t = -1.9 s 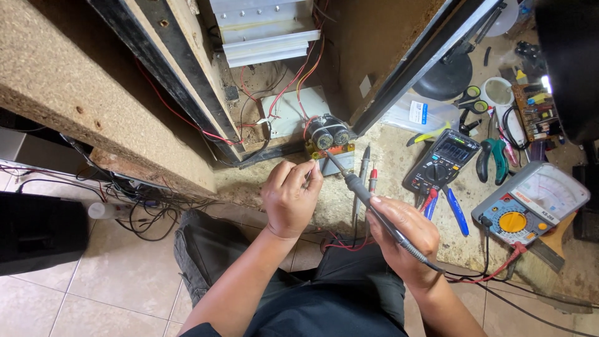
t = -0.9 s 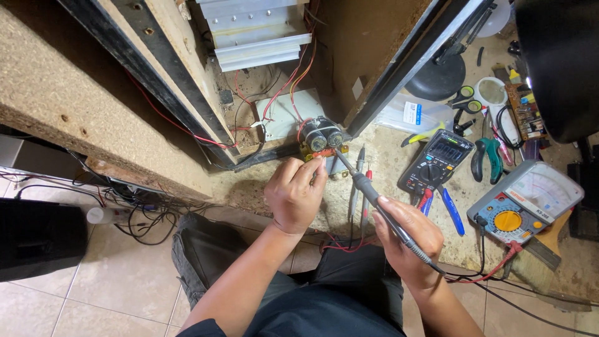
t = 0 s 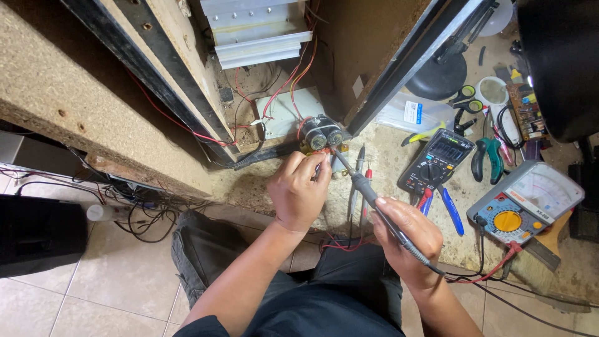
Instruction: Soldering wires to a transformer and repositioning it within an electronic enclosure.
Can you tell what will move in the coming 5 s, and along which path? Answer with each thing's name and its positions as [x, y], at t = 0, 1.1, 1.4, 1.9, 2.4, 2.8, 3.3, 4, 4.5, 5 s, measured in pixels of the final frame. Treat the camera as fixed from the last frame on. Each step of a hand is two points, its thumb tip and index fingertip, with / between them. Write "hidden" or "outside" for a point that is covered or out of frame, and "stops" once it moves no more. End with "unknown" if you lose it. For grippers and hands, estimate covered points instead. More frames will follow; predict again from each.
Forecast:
grey soldering iron: [373, 200] [445, 232] [442, 234] [441, 235] [446, 238] [453, 239] [441, 228] [435, 223] [404, 209] [360, 166]
transformer with capacitors: [324, 143] [323, 149] [327, 156] [328, 164] [327, 164] [330, 169] [316, 170] [309, 119] stops
left hand: [323, 156]/[325, 159] [322, 177]/[291, 148] [323, 183]/[294, 152] [324, 196]/[298, 157] [321, 196]/[300, 153] [323, 199]/[305, 162] [316, 191]/[298, 163] [304, 134]/[308, 118] [317, 151]/[302, 138] [315, 141]/[319, 138]
right hand: [375, 218]/[380, 207] [446, 253]/[459, 240] [442, 254]/[454, 242] [442, 255]/[456, 242] [445, 257]/[459, 245] [452, 257]/[466, 246] [444, 247]/[458, 235] [439, 247]/[451, 234] [406, 226]/[412, 212] [366, 177]/[370, 166]

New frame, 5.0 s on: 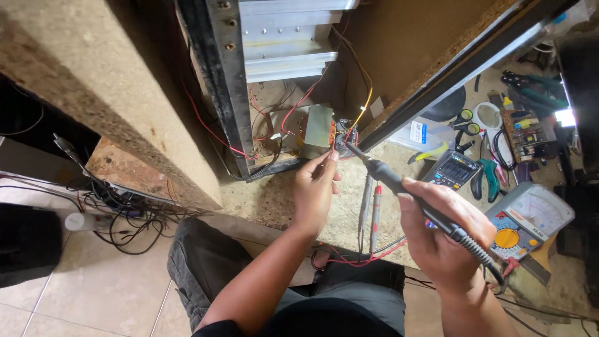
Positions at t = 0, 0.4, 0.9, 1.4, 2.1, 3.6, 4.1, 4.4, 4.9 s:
grey soldering iron: [398, 185] [371, 165] [363, 156] [360, 157] [361, 159] [497, 240] [483, 236] [480, 226] [453, 183]
left hand: [335, 156]/[336, 153] [333, 155]/[333, 154] [333, 155]/[333, 155] [333, 155]/[333, 155] [332, 157]/[332, 155] [297, 146]/[335, 106] [332, 162]/[317, 114] [330, 107]/[326, 118] [321, 104]/[333, 107]
right hand: [404, 197]/[408, 186] [371, 161]/[374, 158] [363, 154]/[365, 150] [362, 156]/[364, 151] [364, 160]/[366, 156] [512, 256]/[513, 237] [489, 250]/[489, 233] [490, 242]/[491, 225] [449, 196]/[456, 179]

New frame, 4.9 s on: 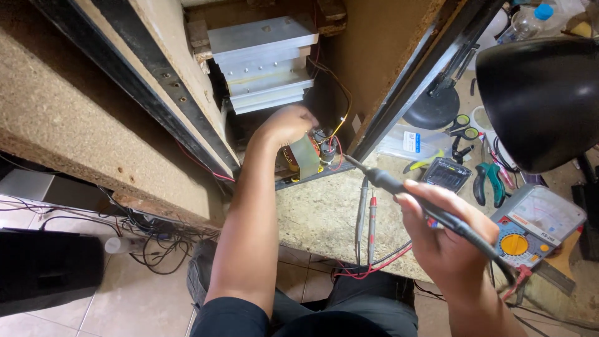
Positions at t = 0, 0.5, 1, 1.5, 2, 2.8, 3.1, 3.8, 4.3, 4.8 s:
grey soldering iron: [405, 191] [349, 161] [341, 159] [340, 159] [340, 157] [340, 158] [340, 158] [392, 211] [498, 262] [501, 285]
left hand: [305, 126]/[317, 127] [309, 127]/[314, 120] [309, 126]/[314, 122] [310, 127]/[314, 123] [309, 126]/[314, 123] [310, 126]/[313, 123] [311, 125]/[313, 120] [303, 115]/[313, 114] [316, 170]/[299, 124] [323, 180]/[296, 135]
right hand: [402, 203]/[409, 187] [340, 155]/[345, 148] [334, 155]/[337, 149] [332, 155]/[337, 150] [332, 155]/[337, 148] [332, 155]/[337, 148] [333, 156]/[338, 149] [390, 223]/[398, 207] [509, 277]/[511, 266] [511, 306]/[514, 289]

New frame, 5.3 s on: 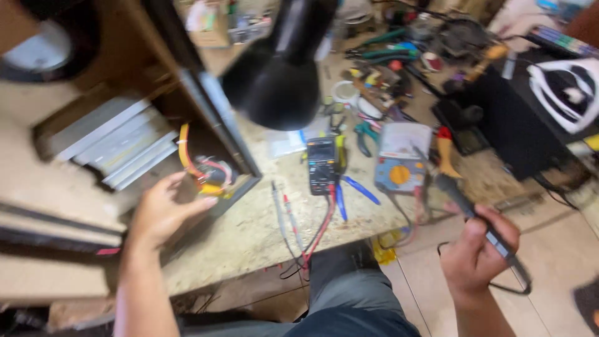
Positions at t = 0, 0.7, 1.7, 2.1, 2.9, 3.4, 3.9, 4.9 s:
grey soldering iron: [466, 208] [483, 119] hidden hidden hidden hidden hidden hidden
left hand: [215, 203]/[197, 175] [212, 207]/[195, 177] [202, 194]/[198, 168] [193, 191]/[189, 188] [191, 202]/[161, 182] [186, 202]/[158, 176] [187, 193]/[185, 190] [179, 197]/[178, 193]
right hand: [480, 223]/[485, 213] [502, 121]/[497, 121] [207, 215]/[217, 182] [206, 209]/[230, 173] [207, 207]/[233, 178] [204, 208]/[230, 177] [221, 225]/[235, 176] [243, 213]/[240, 199]

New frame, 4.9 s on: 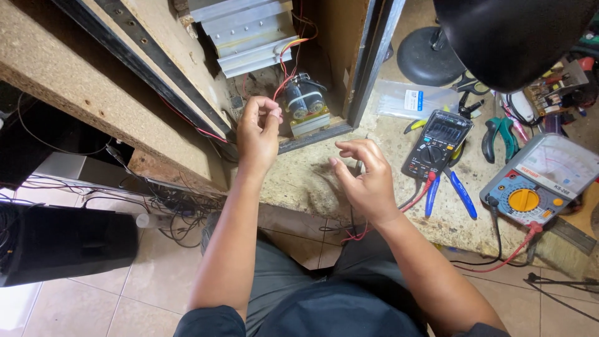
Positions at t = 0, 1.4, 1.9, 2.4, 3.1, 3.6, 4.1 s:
left hand: [274, 112]/[275, 107] [267, 110]/[262, 102] [284, 114]/[279, 103] [293, 117]/[286, 126] unknown

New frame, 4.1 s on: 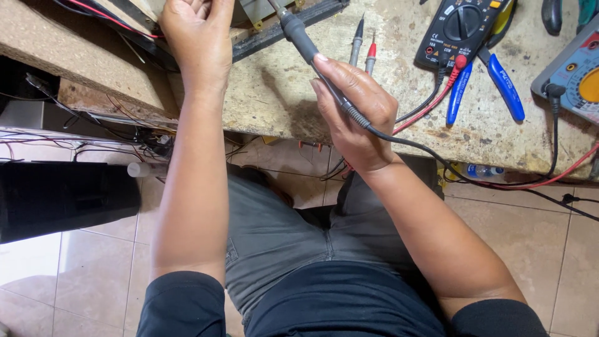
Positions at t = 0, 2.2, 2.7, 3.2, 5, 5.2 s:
grey soldering iron: [313, 58] [324, 57] [327, 57] [324, 57] [323, 52] [331, 56]
left hand: outside outside/[215, 12] outside/[208, 16] [225, 1]/[207, 20] outside outside
right hand: [316, 85]/[320, 62] [324, 82]/[330, 59] [327, 81]/[334, 59] [325, 80]/[331, 57] [326, 79]/[332, 55] [333, 82]/[341, 59]

